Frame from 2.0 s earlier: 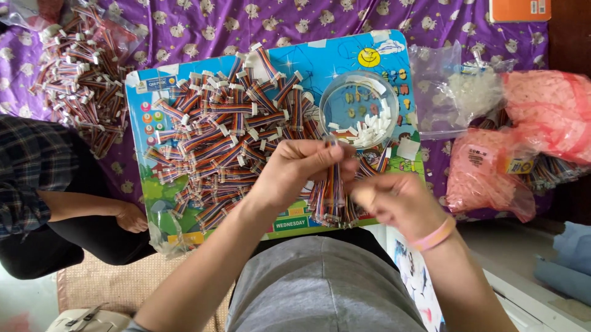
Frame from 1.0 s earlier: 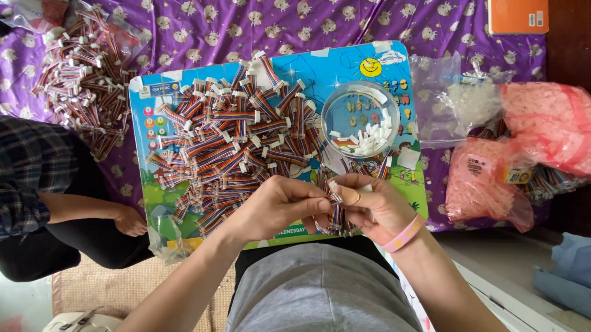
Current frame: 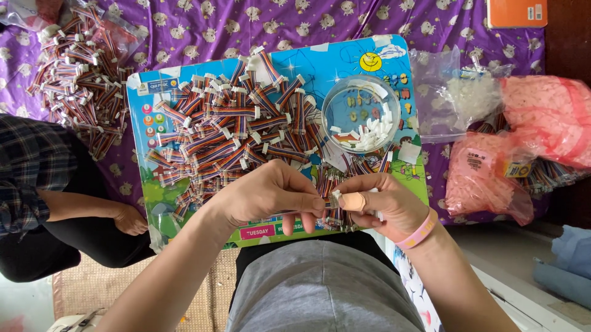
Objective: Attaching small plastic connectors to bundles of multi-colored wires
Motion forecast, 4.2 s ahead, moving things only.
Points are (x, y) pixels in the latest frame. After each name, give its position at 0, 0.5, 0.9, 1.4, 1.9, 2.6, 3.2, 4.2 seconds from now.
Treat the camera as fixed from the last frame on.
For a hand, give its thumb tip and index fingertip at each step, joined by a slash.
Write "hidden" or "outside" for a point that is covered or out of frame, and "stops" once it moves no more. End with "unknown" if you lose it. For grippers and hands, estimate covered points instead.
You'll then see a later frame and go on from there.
multi-colored ribbon wire: (305, 210) (301, 210) (300, 211) (299, 207) (299, 208) (301, 197) (298, 199) (310, 178)
small white plastic connector: (336, 195) (334, 196) (332, 197) (328, 199) (327, 201) (324, 192) (320, 195) (330, 182)
handful of white plastic connectors: (373, 203) (373, 205) (372, 206) (367, 195) (365, 197) (361, 193) (355, 198) (362, 189)
left hand: (321, 208)/(325, 216) (319, 209)/(321, 217) (319, 209)/(320, 216) (316, 208)/(318, 211) (317, 207)/(318, 210) (313, 196)/(317, 211) (311, 194)/(312, 204) (313, 186)/(306, 188)
right hand: (344, 202)/(335, 195) (340, 205)/(332, 193) (337, 206)/(330, 194) (331, 202)/(326, 193) (328, 204)/(326, 195) (327, 196)/(326, 188) (318, 195)/(320, 190) (333, 186)/(330, 179)

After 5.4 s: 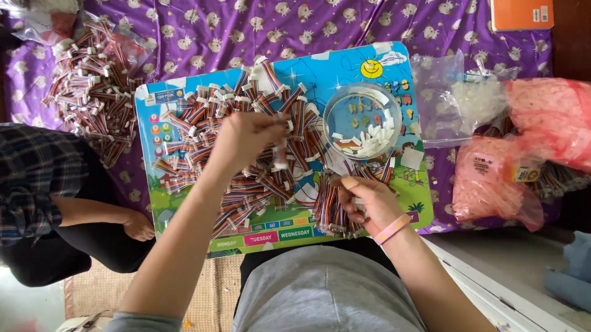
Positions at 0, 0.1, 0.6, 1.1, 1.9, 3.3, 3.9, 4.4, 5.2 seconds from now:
multi-colored ribbon wire: (280, 148) (256, 136) (228, 149) stops
multi-colored ribbon wire: hidden hidden hidden (323, 161) (322, 171) (317, 217) (312, 219) (309, 225) (326, 197)
small white plastic connector: (281, 166) (260, 155) (238, 129) stops
handful of white plastic connectors: (358, 204) (360, 204) (374, 203) hidden hidden hidden hidden (362, 191) (355, 213)
left hand: (283, 132)/(279, 130) (265, 124)/(259, 116) (324, 158)/(328, 158) (313, 137)/(320, 133) (327, 157)/(337, 172) (341, 200)/(342, 214) (339, 202)/(342, 213) (335, 200)/(338, 216) (325, 186)/(332, 191)
right hand: (344, 176)/(335, 182) (348, 175)/(338, 180) (365, 170)/(351, 174) (330, 197)/(322, 202) (329, 194)/(332, 207) (337, 175)/(333, 181) (336, 177)/(332, 188) (316, 185)/(318, 189) (335, 166)/(327, 176)

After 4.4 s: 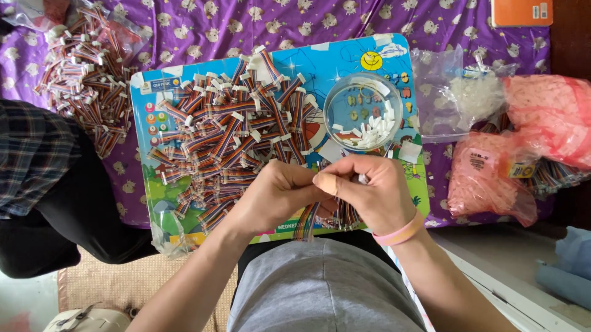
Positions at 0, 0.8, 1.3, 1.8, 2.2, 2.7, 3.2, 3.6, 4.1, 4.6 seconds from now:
multi-colored ribbon wire: (309, 212) (326, 186) (323, 185) (323, 198) (318, 198) (314, 200) (298, 204) stops
small white plastic connector: hidden hidden hidden (340, 175) (326, 184) (327, 188) (332, 192) stops
handful of white plastic connectors: (363, 179) (355, 202) (348, 185) (363, 196) (348, 184) (351, 189) (371, 211) (370, 212) (366, 212) (363, 212)
left hand: (336, 188)/(338, 203) (326, 174)/(332, 180) (324, 173)/(332, 178) (320, 185)/(325, 189) (327, 200)/(331, 202) (327, 197)/(334, 198) (324, 206)/(324, 209) (323, 206)/(323, 209) (318, 206)/(322, 208) (318, 204)/(321, 206)
right hand: (317, 172)/(319, 177) (336, 155)/(328, 165) (360, 150)/(330, 150) (341, 178)/(331, 164) (333, 190)/(318, 175) (332, 195)/(322, 182) (340, 200)/(330, 185) (340, 202)/(329, 189) (336, 202)/(326, 188) (337, 199)/(327, 190)

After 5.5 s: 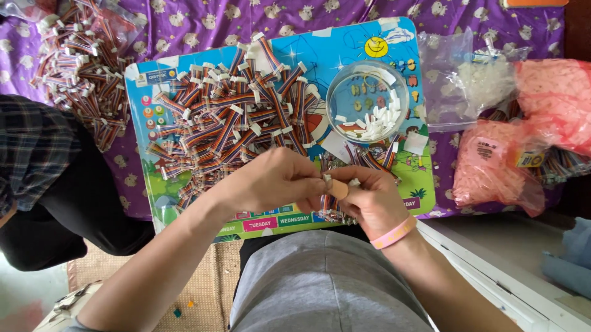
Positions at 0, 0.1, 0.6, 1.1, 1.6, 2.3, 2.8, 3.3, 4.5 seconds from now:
multi-colored ribbon wire: (305, 187) (306, 186) (305, 187) (300, 187) (307, 172) (263, 137) (224, 131) stops
multi-colored ribbon wire: hidden hidden hidden hidden hidden hidden (324, 185) (329, 194) (336, 193)
small white plastic connector: (328, 181) (328, 181) (328, 182) (324, 188) (331, 170) (271, 133) (232, 109) stops
left hand: (321, 187)/(323, 200) (317, 186)/(324, 200) (319, 184)/(323, 199) (316, 185)/(318, 191) (318, 173)/(311, 166) (283, 147)/(284, 140) (323, 202)/(307, 209) (328, 181)/(326, 192) (331, 183)/(336, 193)
right hand: (329, 186)/(327, 178) (332, 186)/(330, 178) (328, 182)/(327, 176) (319, 188)/(320, 181) (334, 176)/(331, 164) (357, 149)/(345, 150) (351, 193)/(347, 194) (336, 207)/(329, 214) (348, 162)/(331, 159)

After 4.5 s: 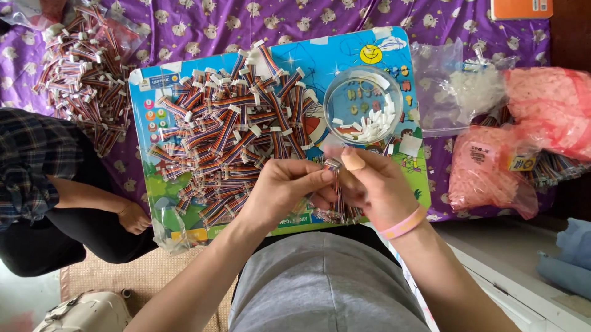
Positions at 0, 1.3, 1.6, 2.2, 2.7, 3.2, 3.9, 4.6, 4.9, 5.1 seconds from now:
multi-colored ribbon wire: (336, 187) (305, 202) (303, 199) (302, 196) (305, 198) (303, 197) (304, 195) (306, 187) (312, 180) (304, 182)
left hand: (331, 176)/(336, 186) (324, 204)/(324, 212) (324, 200)/(324, 209) (323, 197)/(321, 206) (323, 199)/(325, 205) (320, 198)/(321, 207) (318, 198)/(320, 204) (321, 189)/(325, 197) (321, 185)/(330, 197) (314, 185)/(323, 197)
right hand: (347, 157)/(331, 155) (345, 195)/(334, 184) (344, 196)/(332, 183) (334, 198)/(328, 182) (337, 199)/(331, 187) (336, 195)/(327, 183) (335, 197)/(328, 183) (328, 189)/(326, 179) (331, 184)/(330, 174) (325, 187)/(324, 178)

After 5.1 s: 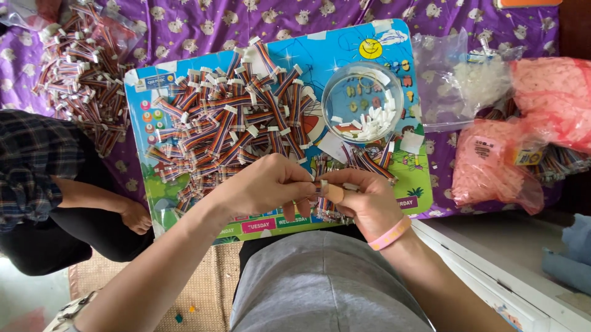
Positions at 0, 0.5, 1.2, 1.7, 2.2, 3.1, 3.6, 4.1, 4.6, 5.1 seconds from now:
multi-colored ribbon wire: (300, 186) (300, 185) (308, 177) (310, 177) (258, 132) stops
multi-colored ribbon wire: hidden hidden hidden hidden hidden (322, 174) (325, 194) (329, 184) (329, 192) (326, 199)
small white plastic connector: (324, 186) (324, 186) (328, 182) (331, 178) (277, 119) stops
small white plastic connector: hidden hidden hidden hidden hidden hidden hidden hidden (340, 168) (333, 179)
handful of white plastic connectors: hidden hidden hidden hidden (380, 187) hidden hidden (360, 190) (357, 192) hidden
left hand: (310, 189)/(320, 200) (313, 188)/(317, 201) (314, 183)/(312, 184) (313, 175)/(326, 180) (300, 166)/(295, 165) (323, 150)/(335, 153) (347, 183)/(347, 197) (327, 167)/(331, 178) (323, 181)/(328, 190) (332, 198)/(334, 204)
right hand: (322, 189)/(322, 180) (322, 190)/(322, 180) (333, 187)/(328, 175) (337, 187)/(329, 175) (368, 156)/(358, 158) (321, 196)/(323, 199) (335, 164)/(332, 167) (351, 150)/(335, 152) (346, 166)/(330, 163) (332, 182)/(323, 172)

